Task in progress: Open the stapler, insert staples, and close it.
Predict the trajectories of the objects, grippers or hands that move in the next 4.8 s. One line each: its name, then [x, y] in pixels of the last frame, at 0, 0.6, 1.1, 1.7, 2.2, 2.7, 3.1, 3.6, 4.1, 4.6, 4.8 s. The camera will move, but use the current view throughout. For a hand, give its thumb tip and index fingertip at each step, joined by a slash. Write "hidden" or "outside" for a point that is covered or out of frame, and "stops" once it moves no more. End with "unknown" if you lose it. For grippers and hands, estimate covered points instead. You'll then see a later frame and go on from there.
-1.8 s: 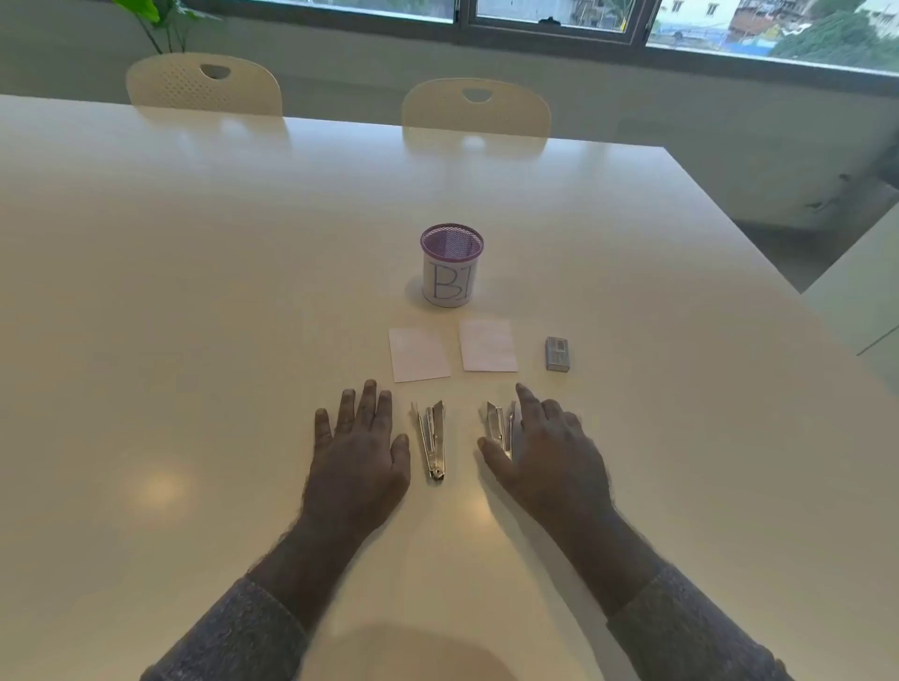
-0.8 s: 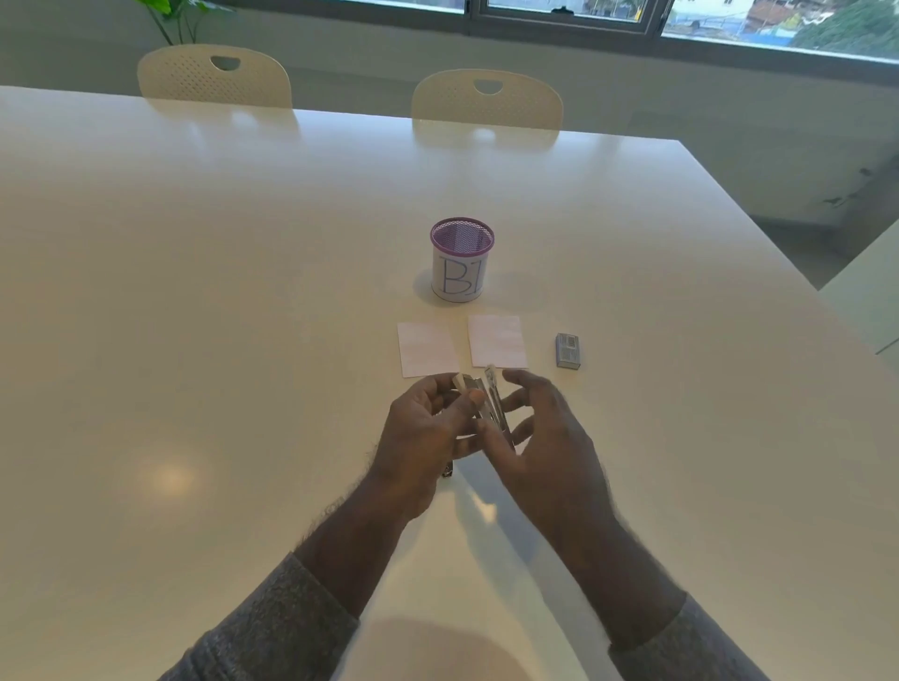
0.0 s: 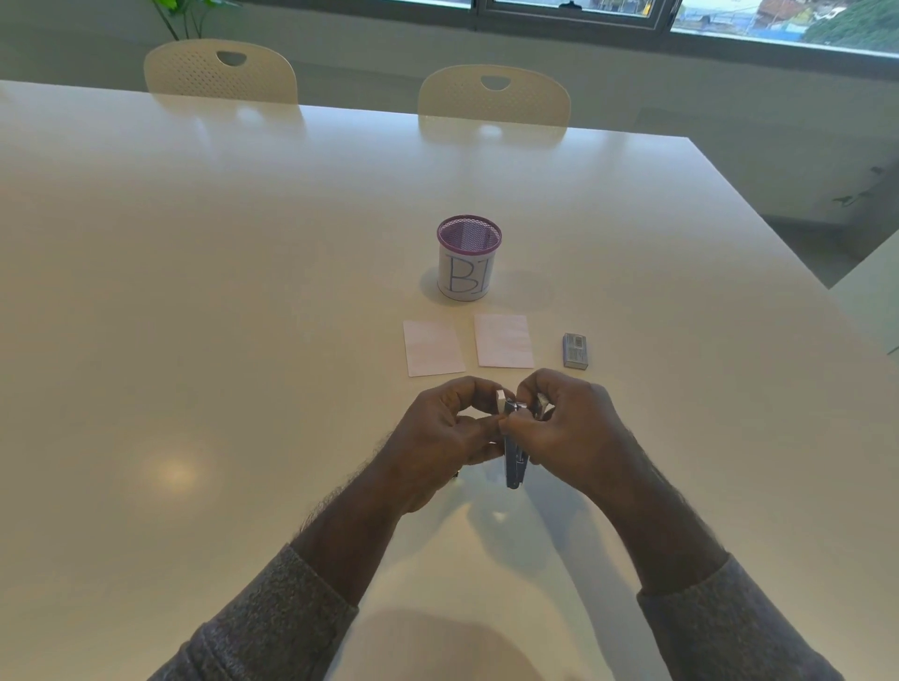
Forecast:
metal stapler with gray top and cream tip: [515, 445] [526, 405] [512, 468] [507, 466] [513, 476] [501, 469] [520, 469] stops
left hand: [516, 416]/[517, 409] [472, 418]/[478, 414] [517, 452]/[540, 435] [510, 441]/[525, 425] [505, 452]/[526, 441] [507, 419]/[515, 430] [520, 417]/[515, 428] [516, 411]/[502, 400] [438, 387]/[433, 359] [403, 402]/[379, 361] [402, 401]/[379, 361]
right hand: [506, 414]/[520, 415] [571, 370]/[581, 314] [522, 396]/[518, 348] [510, 423]/[504, 378] [507, 435]/[506, 419] [511, 455]/[512, 433] [529, 451]/[526, 438] [530, 450]/[528, 436] [553, 404]/[552, 393] [572, 371]/[576, 324] [571, 363]/[575, 318]

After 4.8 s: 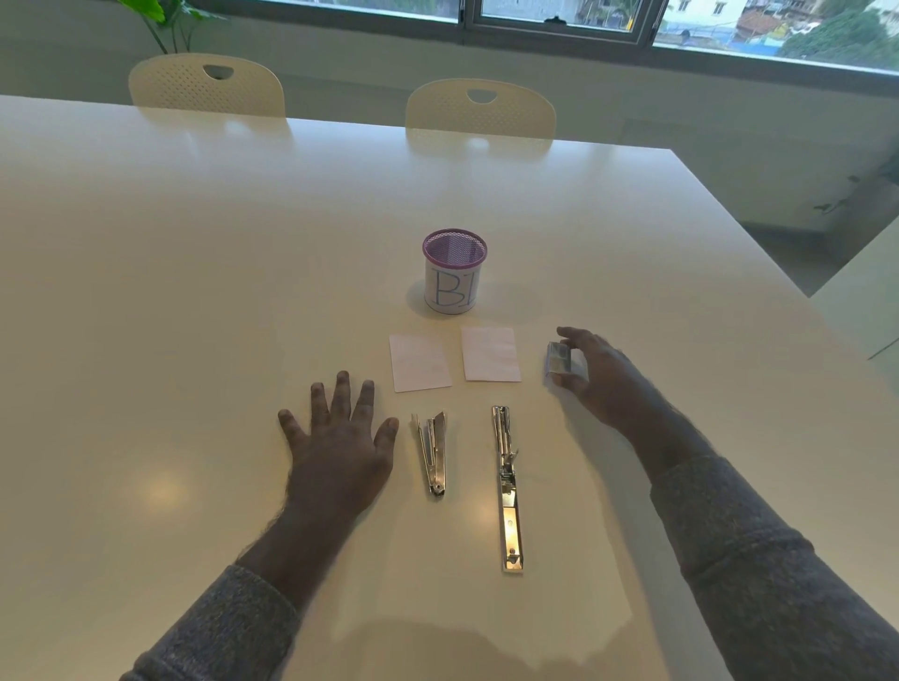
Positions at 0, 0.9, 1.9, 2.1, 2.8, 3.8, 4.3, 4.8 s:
small staple box: [566, 362] [482, 397] [467, 381] [473, 386] [477, 392] [482, 405] stops
left hand: [388, 418]/[364, 377] [478, 391]/[477, 372] [461, 376]/[463, 363] [467, 387]/[468, 368] [468, 393]/[474, 375] [476, 405]/[484, 387] [478, 400]/[483, 383] [470, 402]/[479, 386]
right hand: [557, 376]/[561, 331] [493, 420]/[489, 347] [507, 413]/[507, 406] [510, 408]/[505, 400] [513, 408]/[496, 405] [514, 428]/[496, 424] [514, 423]/[490, 419] [526, 414]/[503, 422]

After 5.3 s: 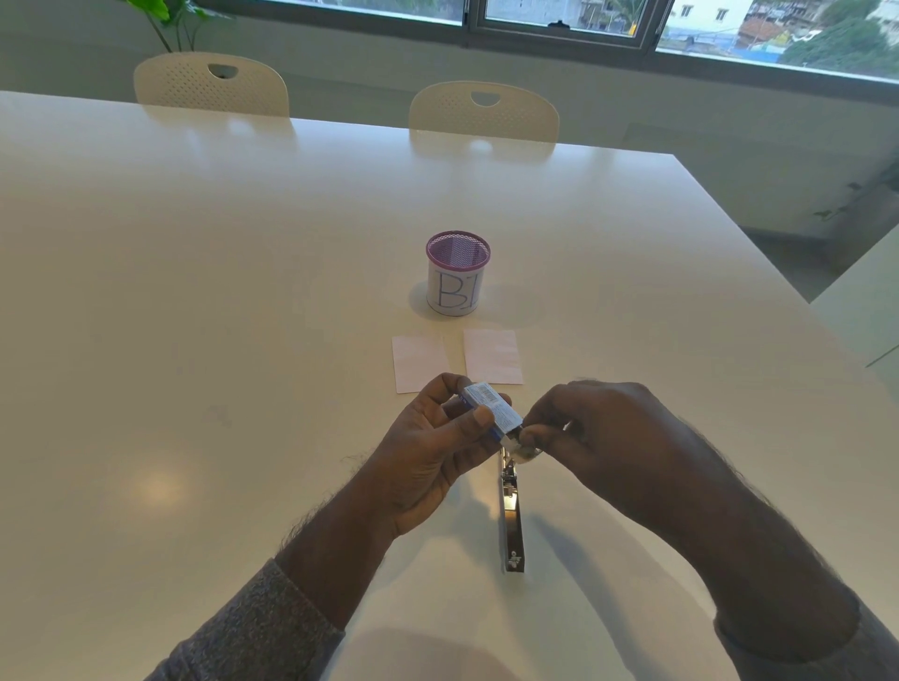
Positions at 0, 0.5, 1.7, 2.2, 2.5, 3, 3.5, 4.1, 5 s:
metal stapler with gray top and cream tip: [510, 487] [510, 487] [510, 487] [510, 487] [510, 487] [510, 487] [510, 487] [507, 485] [494, 464]
small staple box: [493, 410] [498, 413] [485, 402] [492, 404] [500, 413] [518, 438] [566, 398] [563, 394] hidden
left hand: [485, 413]/[486, 396] [497, 416]/[488, 404] [471, 399]/[478, 383] [483, 402]/[486, 384] [491, 409]/[494, 387] [515, 431]/[514, 403] [397, 404]/[392, 369] [400, 425]/[383, 383] [493, 432]/[519, 417]
right hand: [526, 424]/[528, 433] [524, 426]/[528, 425] [597, 442]/[574, 435] [522, 434]/[513, 420] [522, 434]/[526, 421] [528, 469]/[516, 411] [566, 413]/[565, 375] [509, 476]/[511, 451] [502, 437]/[502, 420]

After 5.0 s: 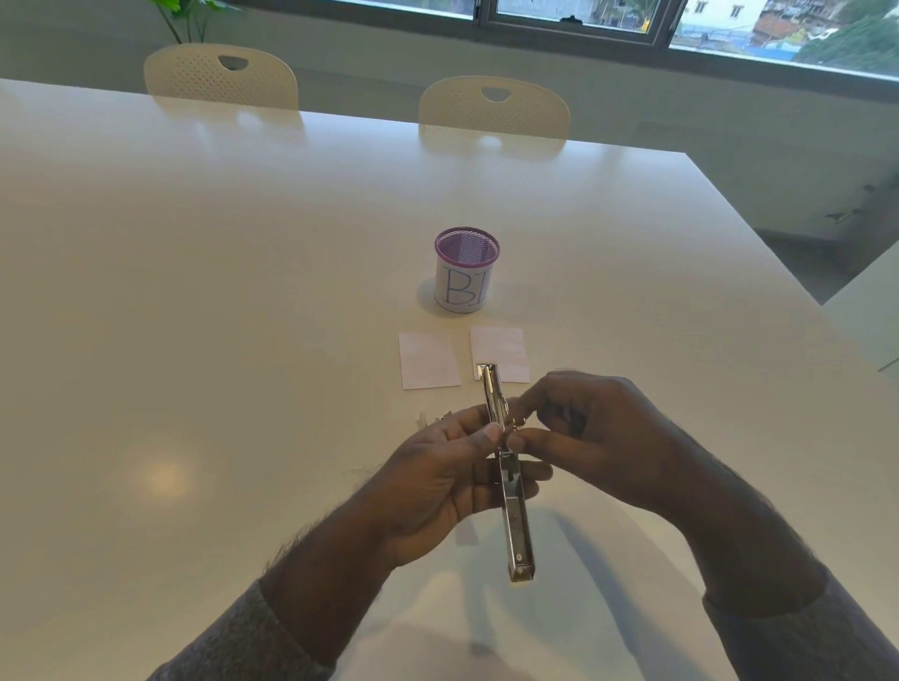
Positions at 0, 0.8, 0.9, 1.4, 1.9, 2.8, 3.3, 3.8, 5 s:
metal stapler with gray top and cream tip: [507, 466] [513, 483] [513, 483] [517, 483] [522, 491] [526, 500] [513, 480] [514, 480] [502, 430]
left hand: [501, 431]/[527, 417] [505, 445]/[532, 429] [504, 444]/[531, 430] [512, 445]/[537, 434] [519, 462]/[543, 441] [524, 473]/[550, 445] [504, 437]/[527, 422] [506, 435]/[529, 417] [494, 425]/[497, 407]
right hand: [510, 437]/[510, 420] [528, 412]/[512, 406] [522, 414]/[509, 409] [516, 430]/[507, 427] [520, 450]/[529, 446] [515, 416]/[521, 415] [525, 439]/[530, 433] [521, 421]/[520, 421] [540, 417]/[532, 390]

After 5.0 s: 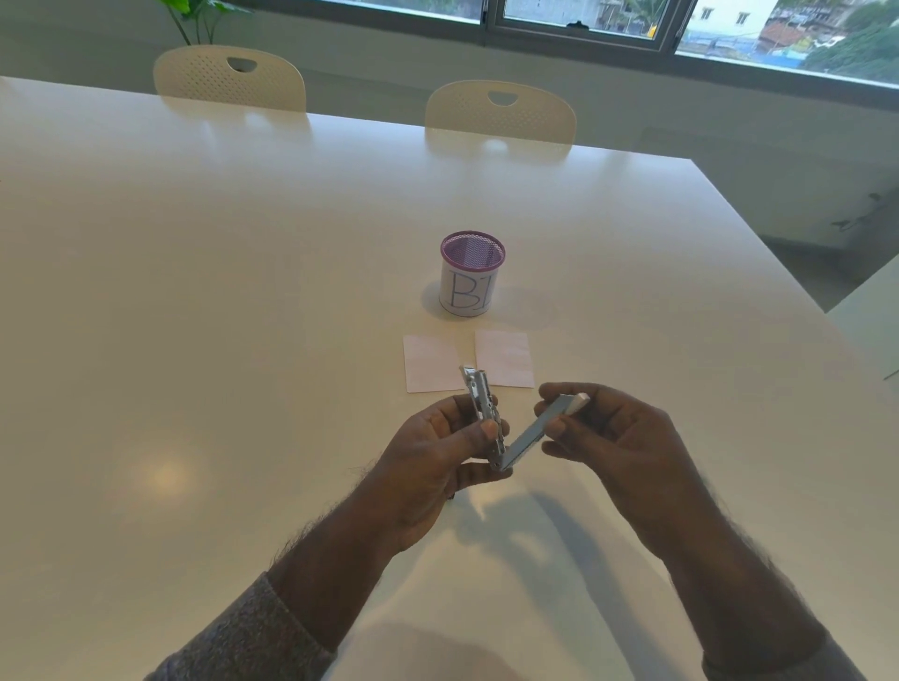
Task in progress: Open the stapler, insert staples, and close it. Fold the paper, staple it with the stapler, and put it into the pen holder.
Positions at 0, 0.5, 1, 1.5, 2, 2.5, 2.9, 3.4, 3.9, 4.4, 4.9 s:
metal stapler with gray top and cream tip: [508, 435] [513, 442] [519, 424] [510, 431] [507, 427] [530, 429] [504, 441] [514, 458] stops
pale pink paper square: [504, 358] [504, 358] [504, 358] [504, 358] [504, 358] [504, 358] [504, 358] [517, 359] [520, 361] [542, 307] [509, 349]
left hand: [499, 430]/[502, 412] [512, 453]/[511, 415] [506, 423]/[514, 414] [501, 412]/[507, 416] [498, 404]/[505, 411] [475, 356]/[475, 336] [500, 385]/[490, 341] [487, 366]/[481, 367] [502, 370]/[496, 368] [488, 313]/[491, 327] [473, 357]/[476, 357]
right hand: [546, 423]/[538, 396] [523, 436]/[505, 418] [507, 430]/[509, 414] [506, 429]/[508, 419] [498, 418]/[503, 417] [515, 427]/[527, 419] [493, 437]/[515, 423] [526, 404]/[545, 405] [538, 396]/[550, 397] [558, 342]/[553, 334] [535, 353]/[544, 353]

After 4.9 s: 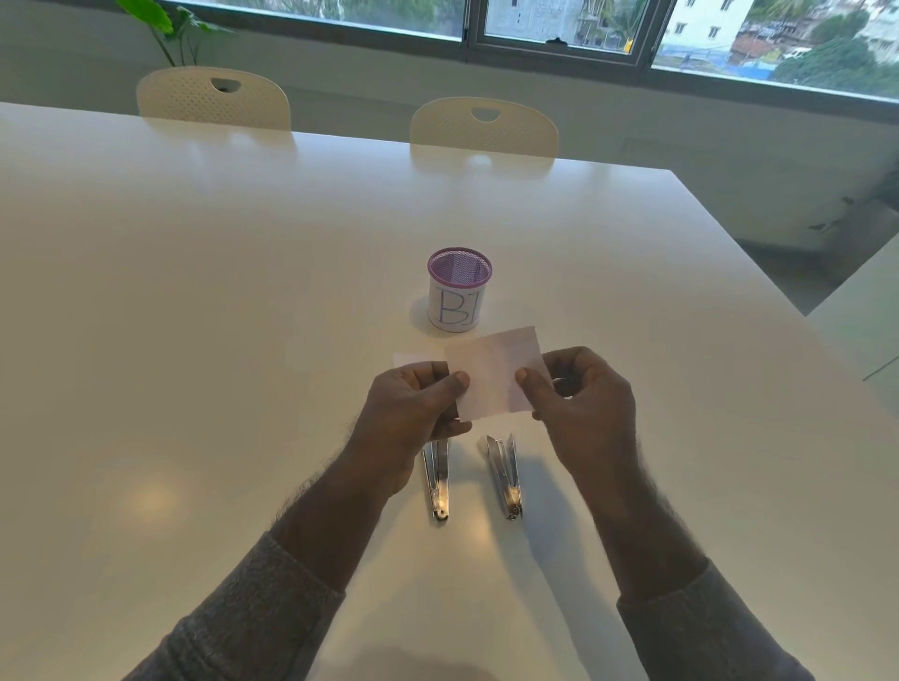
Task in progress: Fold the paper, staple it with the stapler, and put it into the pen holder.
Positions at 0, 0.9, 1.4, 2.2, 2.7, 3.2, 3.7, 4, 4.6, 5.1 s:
metal stapler with gray top and cream tip: [506, 477] [506, 477] [506, 477] [506, 477] [506, 477] [497, 456] [525, 399] [525, 409] [509, 414] [508, 417]
pale pink paper square: [496, 372] [477, 384] [488, 403] [486, 427] [493, 399] [455, 367] [457, 379] [477, 389] [491, 405] [478, 404]
left hand: [462, 376]/[466, 375] [460, 380]/[468, 377] [464, 386]/[482, 387] [487, 377]/[491, 383] [473, 398]/[475, 389] [438, 371]/[435, 359] [441, 376]/[447, 360] [457, 380]/[469, 359] [471, 396]/[487, 376] [455, 394]/[470, 377]
right hand: [524, 370]/[533, 370] [509, 381]/[504, 369] [507, 399]/[505, 407] [501, 414]/[502, 425] [515, 394]/[513, 402] [475, 462]/[508, 423] [515, 411]/[508, 394] [508, 418]/[505, 403] [491, 408]/[484, 401] [490, 412]/[489, 411]

